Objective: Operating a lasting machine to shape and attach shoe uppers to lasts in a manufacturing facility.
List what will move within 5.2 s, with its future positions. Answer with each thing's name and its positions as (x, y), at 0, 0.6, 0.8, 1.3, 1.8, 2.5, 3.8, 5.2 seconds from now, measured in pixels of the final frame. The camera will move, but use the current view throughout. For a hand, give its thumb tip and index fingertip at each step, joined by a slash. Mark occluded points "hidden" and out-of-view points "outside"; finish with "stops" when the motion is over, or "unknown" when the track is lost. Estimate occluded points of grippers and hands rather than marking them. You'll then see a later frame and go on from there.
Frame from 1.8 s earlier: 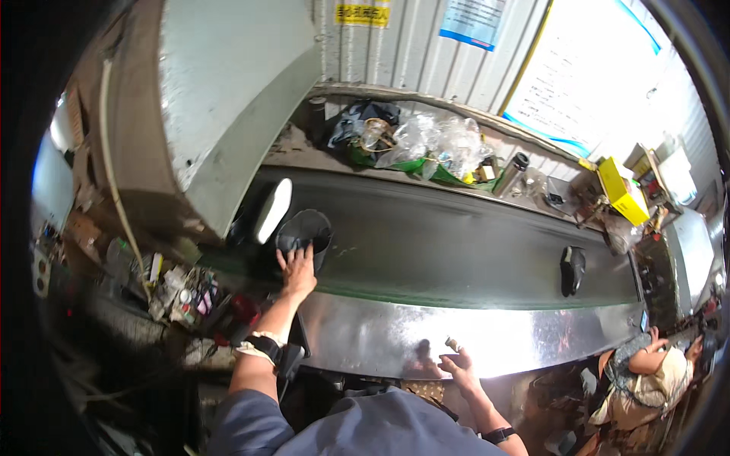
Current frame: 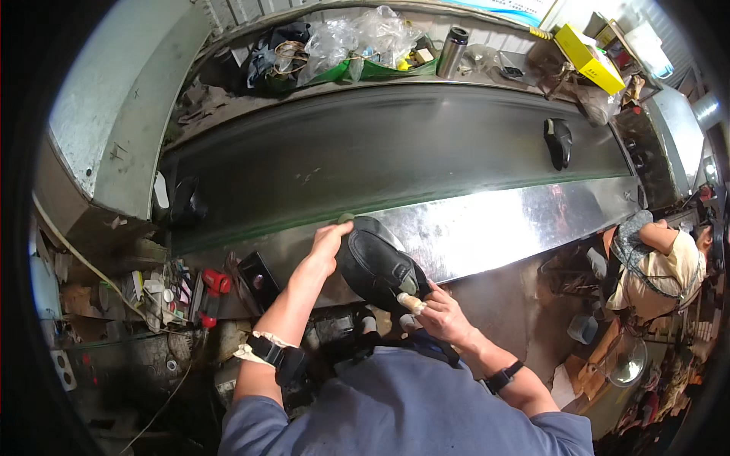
black leather shoe upper: (376, 264) (385, 272) (394, 276) (377, 307) outside outside outside outside
green shoe last: (405, 285) (414, 297) (417, 301) (420, 328) (347, 446) outside outside outside
left hand: (351, 219)/(354, 225) (357, 237)/(349, 243) (377, 244)/(349, 239) (351, 264)/(338, 267) (233, 441)/(232, 438) outside outside outside
right hand: (419, 316)/(413, 304) (417, 321)/(420, 286) (417, 323)/(419, 286) (410, 292)/(415, 263) (292, 427)/(280, 413) outside outside/(218, 450) outside

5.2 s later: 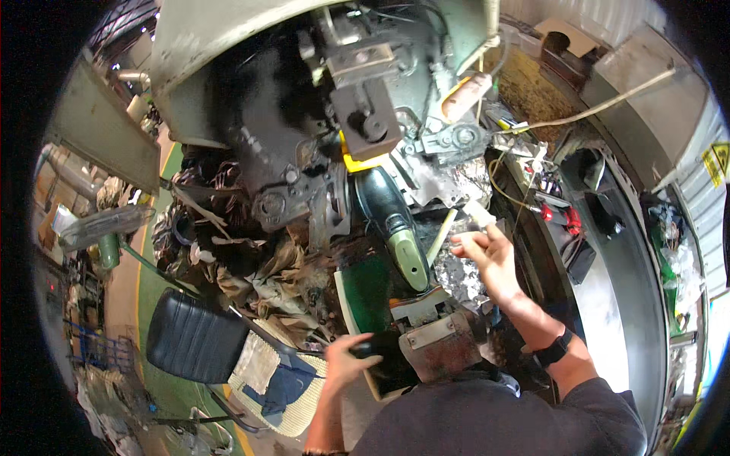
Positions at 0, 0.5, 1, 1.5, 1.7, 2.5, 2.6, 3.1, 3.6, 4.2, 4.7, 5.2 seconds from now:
black shoe on green last: (382, 353) (425, 312) (568, 325) (637, 436) stops
black leather shoe upper: (603, 214) (603, 214) (603, 214) (603, 214) (603, 214) (603, 214) (603, 214) (628, 313) (631, 361) (581, 345) (572, 343) (558, 351)
green shoe last: (593, 169) (593, 169) (593, 169) (593, 169) (593, 169) (593, 169) (597, 183) (607, 216) (625, 320) (600, 367) (585, 369) (576, 379)
left hand: (373, 356)/(366, 334) (345, 252)/(361, 239) (562, 297)/(558, 298) (552, 313)/(552, 300) (577, 295)/(580, 283) (616, 227)/(619, 215) (596, 202)/(596, 180) (594, 223)/(604, 209) (599, 346)/(608, 353) (615, 319)/(607, 324) (602, 318)/(593, 315) (594, 333)/(588, 320)
right hand: (461, 243)/(463, 225) (451, 372)/(472, 320) (605, 350)/(603, 341) (621, 393)/(621, 392) (575, 374)/(587, 365) (622, 345)/(612, 357) (619, 347)/(611, 361) (629, 335)/(623, 358) (614, 391)/(612, 389) (580, 382)/(588, 374) (571, 370)/(590, 370) (558, 381)/(577, 377)

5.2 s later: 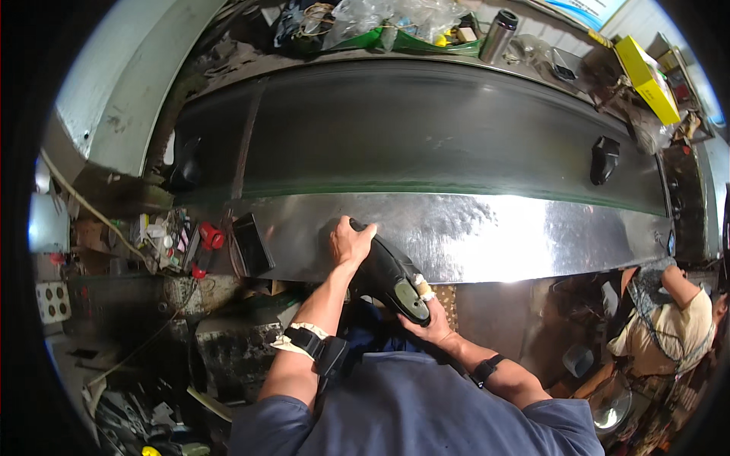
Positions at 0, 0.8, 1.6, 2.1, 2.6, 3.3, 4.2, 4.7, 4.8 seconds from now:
black leather shoe upper: (382, 268) (256, 384) (200, 441) (186, 437) stops
green shoe last: (411, 301) (301, 429) outside (216, 450) (221, 449) (225, 443) outside stops
left hand: (372, 228)/(353, 225) (199, 368)/(206, 364) outside/(229, 454) (206, 452)/(207, 447) (212, 446)/(211, 438) (215, 439)/(212, 427) outside outside outside
right hand: (401, 319)/(417, 283) (268, 375)/(259, 353) (202, 441)/(197, 410) (191, 423)/(184, 399) (196, 421)/(185, 397) (191, 418)/(192, 397) (195, 440)/(183, 424) outside outside

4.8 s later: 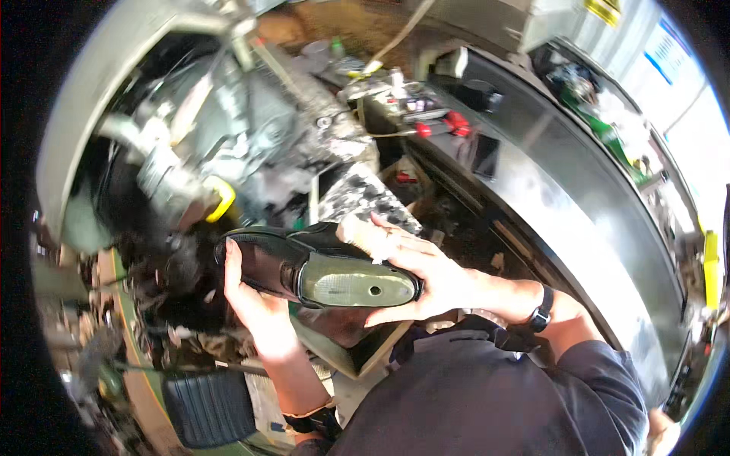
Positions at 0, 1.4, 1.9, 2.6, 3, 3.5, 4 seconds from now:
black leather shoe upper: (274, 262) (656, 288) stops
green shoe last: (356, 286) (649, 283) stops
black leather shoe upper: (479, 95) (503, 95) (564, 177) (583, 208) (604, 206) (567, 206) (556, 222)
green shoe last: (454, 63) (454, 63) (458, 82) (543, 127) (573, 198) (574, 235) (564, 253)
left hand: (228, 242)/(238, 234) (503, 124)/(505, 109) (456, 96)/(441, 79) (524, 151)/(536, 142) (555, 262)/(556, 258) (553, 186)/(547, 188) (543, 194)/(533, 196)
right hand: (375, 317)/(361, 247) (574, 257)/(582, 253) (579, 210)/(575, 217) (595, 247)/(587, 242) (611, 251)/(602, 244) (548, 261)/(566, 248) (541, 275)/(562, 257)

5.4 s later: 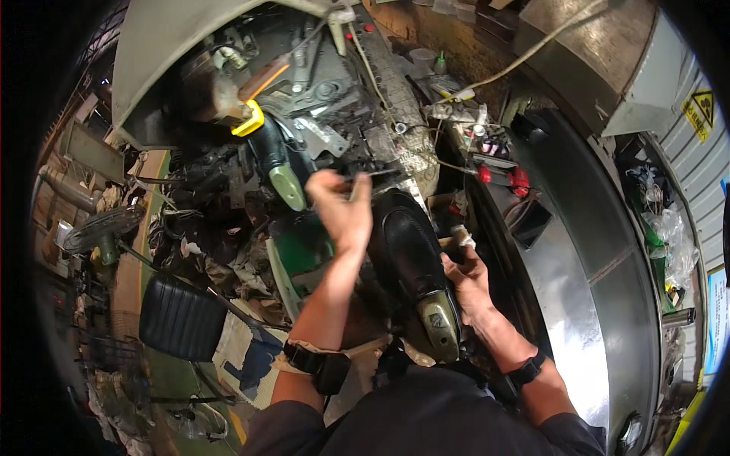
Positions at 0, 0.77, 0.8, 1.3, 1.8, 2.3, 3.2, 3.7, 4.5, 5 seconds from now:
black leather shoe upper: (269, 146) hidden hidden hidden hidden hidden (193, 285) (306, 240) (616, 394) (625, 434)
green shoe last: (287, 186) hidden hidden hidden hidden hidden (248, 295) (367, 281) (596, 410) (629, 422)
black leather shoe upper: (405, 245) (295, 185) (292, 181) (294, 173) (298, 181) (299, 179) (279, 171) stops
green shoe last: (437, 325) (330, 243) (327, 239) (319, 226) (324, 239) (326, 239) (296, 205) stops
left hand: (365, 175)/(329, 168) (274, 225)/(284, 218) (277, 222)/(288, 218) (277, 203)/(285, 203) (282, 205)/(294, 204) (314, 241)/(316, 250) (172, 281)/(183, 268) (274, 194)/(296, 188) (507, 270)/(503, 270) (558, 216)/(558, 203)
right hand: (443, 257)/(450, 235) (320, 199)/(330, 185) (317, 197)/(327, 183) (318, 182)/(340, 172) (319, 183)/(347, 169) (325, 178)/(341, 177) (292, 296)/(277, 247) (364, 322)/(390, 268) (625, 395)/(617, 390) (545, 359)/(552, 351)

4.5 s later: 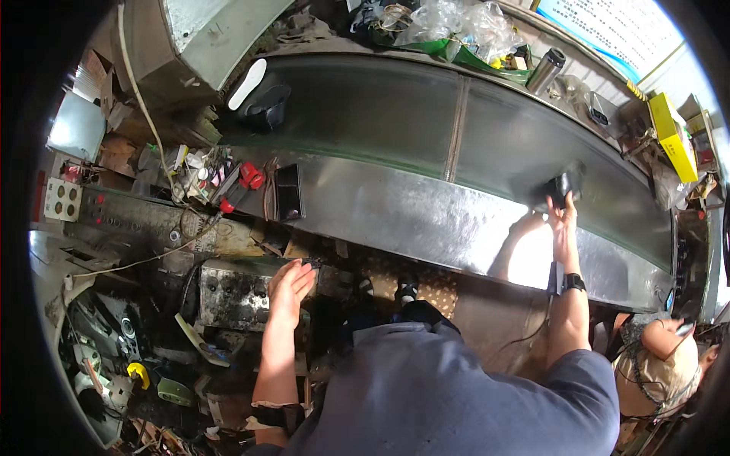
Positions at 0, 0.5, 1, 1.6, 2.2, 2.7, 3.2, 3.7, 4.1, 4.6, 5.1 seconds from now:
black leather shoe upper: (562, 189) (617, 212) (617, 212) (617, 212) (617, 212) (617, 212) (617, 212) (617, 212) (617, 212) (617, 212) hidden
green shoe last: (520, 259) (606, 198) (606, 198) (606, 198) (606, 198) (606, 198) (606, 198) (606, 198) (606, 198) hidden hidden
green shoe last: (175, 392) (175, 392) (175, 392) (175, 392) (175, 392) (175, 392) (175, 392) (175, 392) (175, 392) (175, 392) (152, 378)
black leather shoe upper: (265, 108) (265, 108) (265, 108) (406, 184) (457, 204) (477, 199) (410, 216) (399, 235) (394, 241) (369, 241) (247, 296)
green shoe last: (246, 84) (246, 84) (253, 91) (261, 99) (328, 116) (406, 201) (420, 247) (413, 267) (414, 270) (370, 308) (257, 380)
left hand: (295, 263)/(299, 260) (310, 150)/(303, 139) (309, 96)/(314, 98) (263, 115)/(245, 111) (313, 149)/(316, 117) (415, 289)/(428, 272) (409, 167)/(404, 170) (403, 189)/(387, 190) (398, 196)/(382, 194) (308, 207)/(300, 215) (157, 359)/(147, 381)
right hand: (568, 190)/(556, 192) (438, 258)/(439, 244) (411, 168)/(433, 171) (434, 178)/(435, 177) (480, 231)/(469, 222) (508, 239)/(498, 227) (405, 269)/(431, 250) (409, 287)/(426, 260) (406, 302)/(434, 255) (357, 244)/(361, 221) (211, 346)/(207, 327)

